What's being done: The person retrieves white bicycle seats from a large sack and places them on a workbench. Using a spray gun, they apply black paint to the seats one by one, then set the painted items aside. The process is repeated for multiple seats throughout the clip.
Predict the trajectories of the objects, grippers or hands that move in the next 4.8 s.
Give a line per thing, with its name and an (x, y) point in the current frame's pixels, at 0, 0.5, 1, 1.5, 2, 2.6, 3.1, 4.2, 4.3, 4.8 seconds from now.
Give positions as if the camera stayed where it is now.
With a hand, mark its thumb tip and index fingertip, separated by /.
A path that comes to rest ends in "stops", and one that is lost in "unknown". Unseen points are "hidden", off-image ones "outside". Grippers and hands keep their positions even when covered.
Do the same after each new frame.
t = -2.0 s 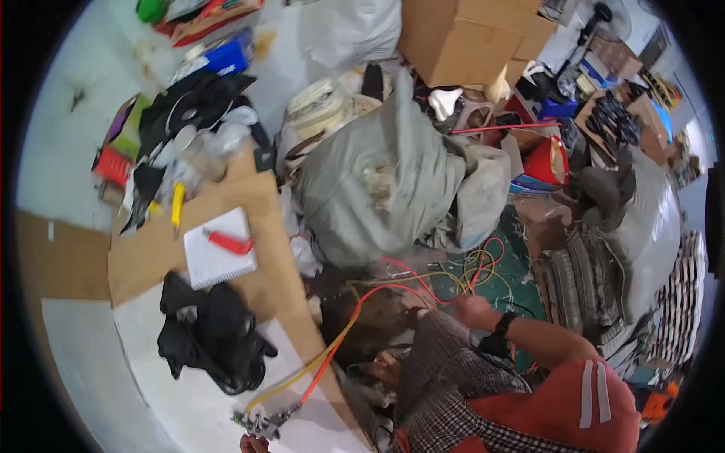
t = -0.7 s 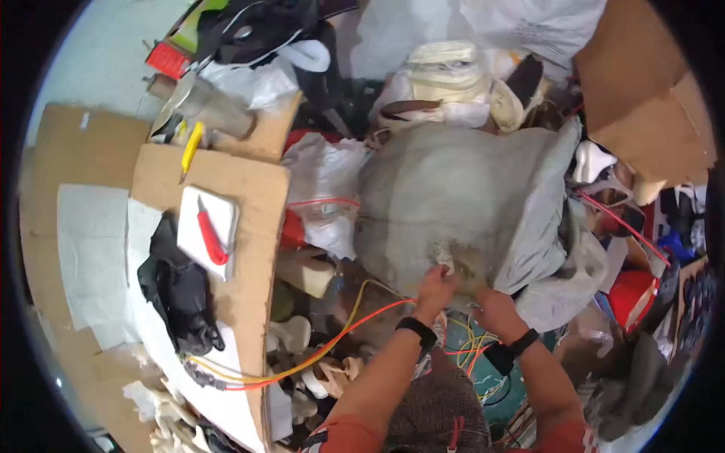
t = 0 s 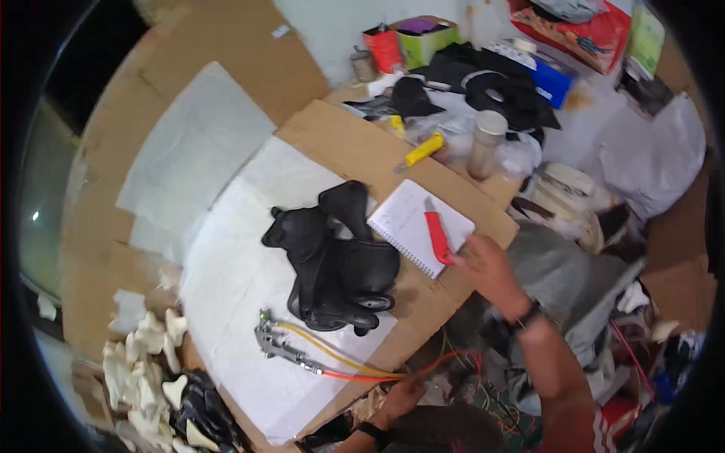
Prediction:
red utility knife: (437, 234) (561, 279) (574, 310) (515, 291) (514, 325) (512, 332) (496, 323) (477, 326) (474, 314) (467, 341)
large grey woven sack: (561, 283) (561, 283) (540, 275) (542, 269) (542, 270) (539, 276) (537, 275) (528, 279) (528, 277) (530, 286)
left hand: (425, 387)/(423, 377) (476, 374)/(477, 369) (521, 315)/(509, 314) (501, 320)/(497, 321) (504, 310)/(502, 317) (485, 327)/(488, 325) (472, 331)/(469, 330) (467, 354)/(466, 351) (459, 361)/(457, 356) (442, 351)/(446, 344)
right hand: (458, 259)/(467, 239) (568, 289)/(563, 273) (577, 324)/(578, 306) (524, 299)/(520, 282) (512, 332)/(515, 321) (506, 329)/(507, 328) (497, 327)/(495, 323) (470, 327)/(474, 323) (464, 317)/(467, 313) (468, 344)/(473, 340)

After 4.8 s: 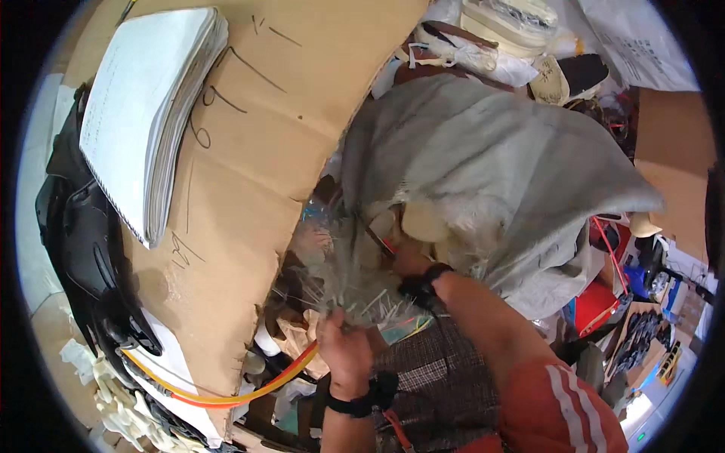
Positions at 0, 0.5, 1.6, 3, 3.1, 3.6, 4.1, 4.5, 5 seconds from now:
red utility knife: (384, 245) (394, 276) hidden (530, 294) (549, 291) (563, 275) (535, 213) (120, 21) (120, 21)
large grey woven sack: (493, 181) (486, 186) (489, 206) (502, 171) (496, 167) (531, 157) (512, 146) stops
bunch of cream foam bicycle seats: hidden hidden hidden hidden hidden (442, 217) (442, 217) (442, 217) (462, 216)
left hand: (327, 313)/(335, 293) (333, 323)/(329, 313) (497, 338)/(492, 338) (437, 182)/(431, 188) (432, 196)/(424, 201) (411, 77)/(398, 81) (396, 289)/(396, 282) (389, 261)/(386, 254) (412, 188)/(396, 199)
right hand: (385, 252)/(393, 243) (402, 285)/(411, 283) (626, 279)/(628, 271) (530, 303)/(535, 297) (547, 299)/(553, 296) (561, 285)/(559, 274) (596, 254)/(607, 196) (526, 193)/(518, 183) (524, 221)/(541, 213)

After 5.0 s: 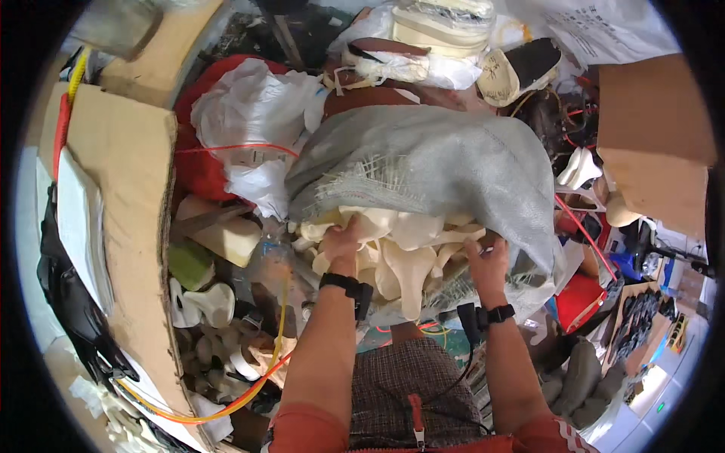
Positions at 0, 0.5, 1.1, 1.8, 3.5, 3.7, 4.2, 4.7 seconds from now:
bunch of cream foam bicycle seats: (406, 240) (415, 240) (424, 257) (459, 305) (38, 191) stops
left hand: (352, 217)/(342, 226) (367, 208)/(369, 216) (397, 240)/(397, 235) (429, 400)/(418, 365) (340, 283)/(337, 273) (350, 259)/(348, 262) (336, 268)/(347, 271) (343, 266)/(345, 264)
right hand: (468, 243)/(489, 232) (468, 206)/(470, 220) (458, 255)/(460, 248) (506, 381)/(506, 354) (422, 246)/(426, 235) (405, 230)/(411, 213) (409, 220)/(415, 195) (409, 217)/(411, 188)

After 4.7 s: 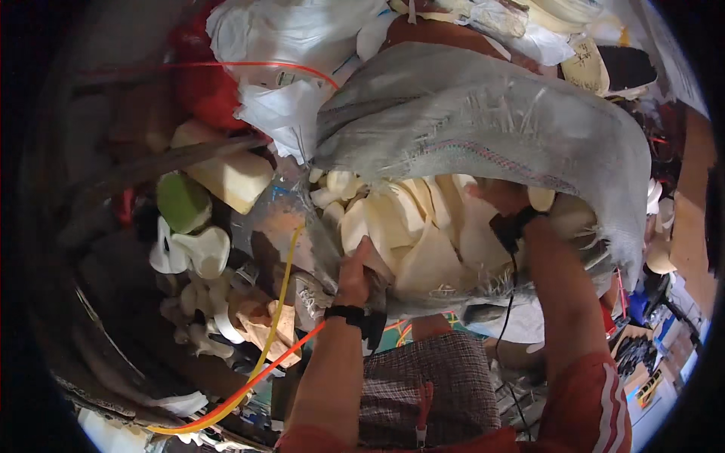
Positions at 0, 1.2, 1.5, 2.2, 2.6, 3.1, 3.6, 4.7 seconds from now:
large grey woven sack: (481, 130) (481, 130) (481, 130) (481, 130) (481, 130) (481, 130) (481, 130) (536, 202)
off-white woven sack: hidden hidden hidden hidden hidden hidden outside (558, 297)
stack of cream foam bicycle seats: (419, 232) (426, 279) (465, 337) hidden hidden hidden hidden hidden
off-white foam bicycle seat: hidden hidden hidden hidden (94, 381) (126, 387) (107, 397) hidden
left hand: (369, 241)/(370, 237) (413, 323)/(400, 298) (429, 396)/(414, 355) unknown
right hand: (468, 197)/(475, 159) (499, 277)/(505, 243) (578, 375)/(607, 327) unknown

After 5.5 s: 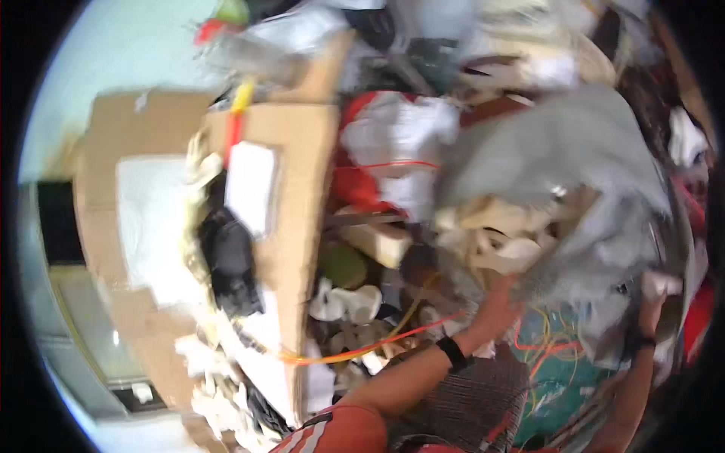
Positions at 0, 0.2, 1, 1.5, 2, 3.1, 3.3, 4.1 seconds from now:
metal spray gun with hoses: (236, 354) (236, 354) (238, 349) (224, 347) (177, 389) (157, 371) (152, 371) (143, 370)
large grey woven sack: (549, 187) (455, 239) stops
off-white woven sack: (646, 300) (625, 297) hidden hidden hidden hidden hidden hidden
cream foam bicycle seat: (193, 358) (193, 358) (193, 358) (207, 376) (212, 385) (225, 385) (236, 370) (262, 419)
cream foam bicycle seat: (195, 347) (195, 347) (195, 347) (195, 347) (195, 347) (195, 347) (195, 347) (210, 351)
left hand: (515, 302)/(508, 275) (428, 365)/(428, 342) (225, 362)/(232, 360) (231, 375)/(235, 373) (234, 389)/(234, 387) (231, 398)/(229, 392) (238, 386)/(238, 380) (220, 357)/(223, 359)
right hand: (641, 290)/(654, 276) (592, 303)/(593, 294) (259, 353)/(250, 345) (241, 352)/(232, 333) (191, 395)/(183, 373) (168, 379)/(171, 355) (163, 380)/(164, 355) (157, 380)/(156, 358)

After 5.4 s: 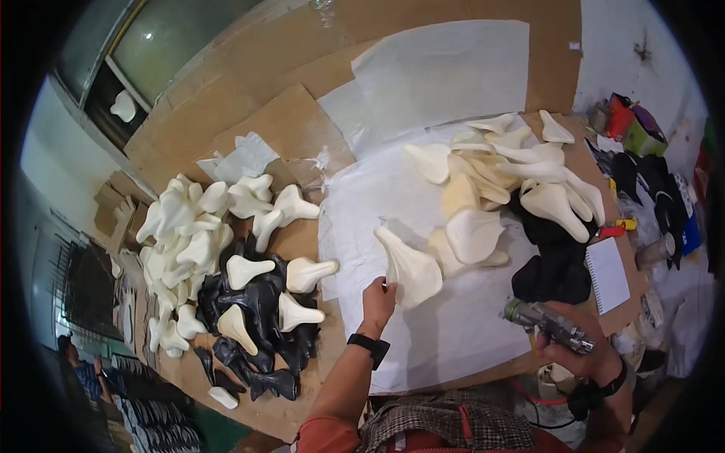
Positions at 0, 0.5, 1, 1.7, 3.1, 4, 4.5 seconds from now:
metal spray gun with hoses: (547, 324) (566, 331) (548, 314) (500, 281) (495, 290) (587, 307) (534, 309)
cream foam bicycle seat: (410, 270) (334, 287) stops
greyish-white foam bicycle seat: (473, 234) (473, 234) (478, 266) (444, 248) hidden hidden hidden
cream foam bicycle seat: (447, 255) (447, 255) (447, 255) (447, 255) (447, 255) (457, 248) (418, 260)
left hand: (394, 284)/(388, 282) (389, 227)/(381, 217) (439, 257)/(438, 251) (401, 263)/(398, 265) (183, 322)/(179, 293) (450, 277)/(450, 250) (405, 283)/(405, 267)
right hand: (547, 355)/(543, 308) (562, 362)/(565, 317) (548, 336)/(549, 301) (496, 295)/(502, 280) (484, 314)/(488, 301) (578, 335)/(582, 293) (533, 328)/(527, 297)

